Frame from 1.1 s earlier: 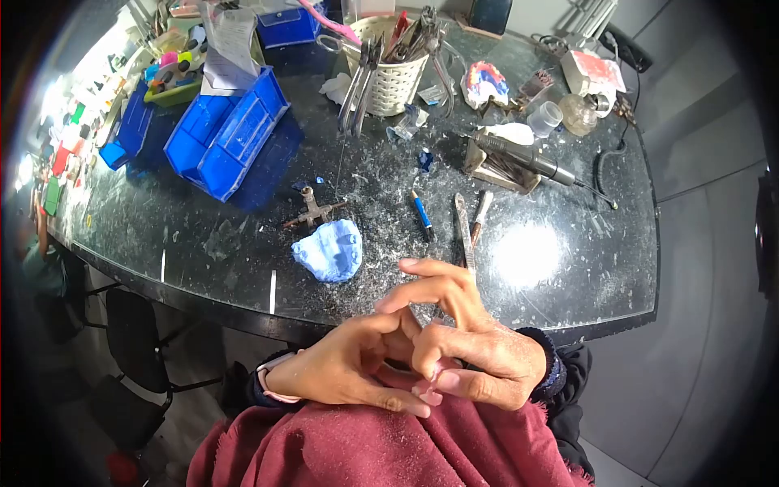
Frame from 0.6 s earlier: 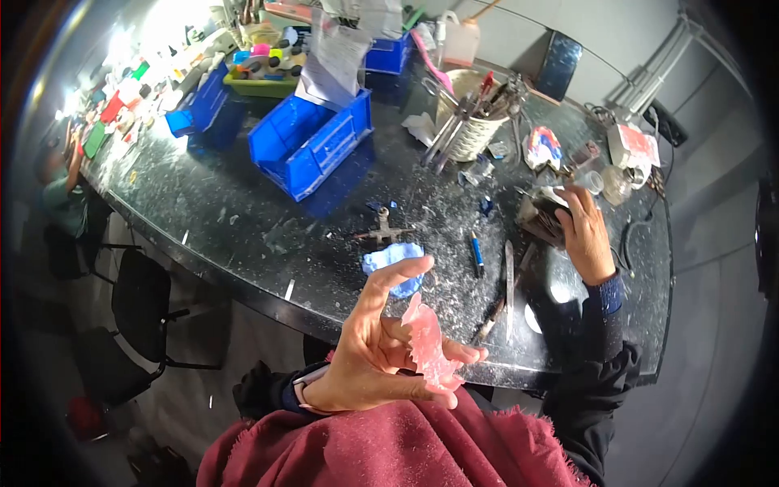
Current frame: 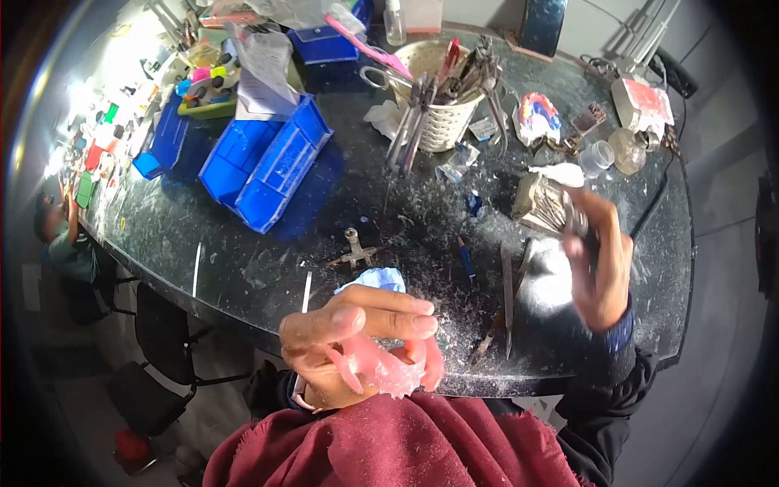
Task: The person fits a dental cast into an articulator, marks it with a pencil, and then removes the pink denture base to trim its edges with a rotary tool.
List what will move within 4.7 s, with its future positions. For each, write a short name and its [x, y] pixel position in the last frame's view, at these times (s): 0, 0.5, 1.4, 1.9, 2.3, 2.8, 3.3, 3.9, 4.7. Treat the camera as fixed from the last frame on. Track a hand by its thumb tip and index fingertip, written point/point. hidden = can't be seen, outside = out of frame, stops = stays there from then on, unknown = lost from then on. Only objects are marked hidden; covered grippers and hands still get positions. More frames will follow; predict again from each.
pink denture base: [387, 369] [455, 374] [450, 389] [453, 393] [463, 378] [454, 386] [459, 380] [472, 360] [459, 372]
corded rotary tool handpiece: [585, 237] [509, 340] [502, 348] [500, 343] [500, 348] [500, 342] [500, 351] stops
left hand: [414, 366]/[343, 309] [466, 360]/[440, 363] [469, 337]/[441, 352] [426, 349]/[424, 350] [443, 353]/[423, 363] [425, 367]/[445, 370] [436, 377]/[456, 351] [459, 383]/[461, 352] [446, 355]/[475, 367]
right hand: [559, 235]/[573, 193] [468, 368]/[513, 329] [470, 369]/[513, 333] [467, 367]/[512, 328] [472, 365]/[510, 329] [465, 366]/[511, 326] [466, 365]/[511, 333] [469, 367]/[510, 328] [469, 374]/[506, 331]

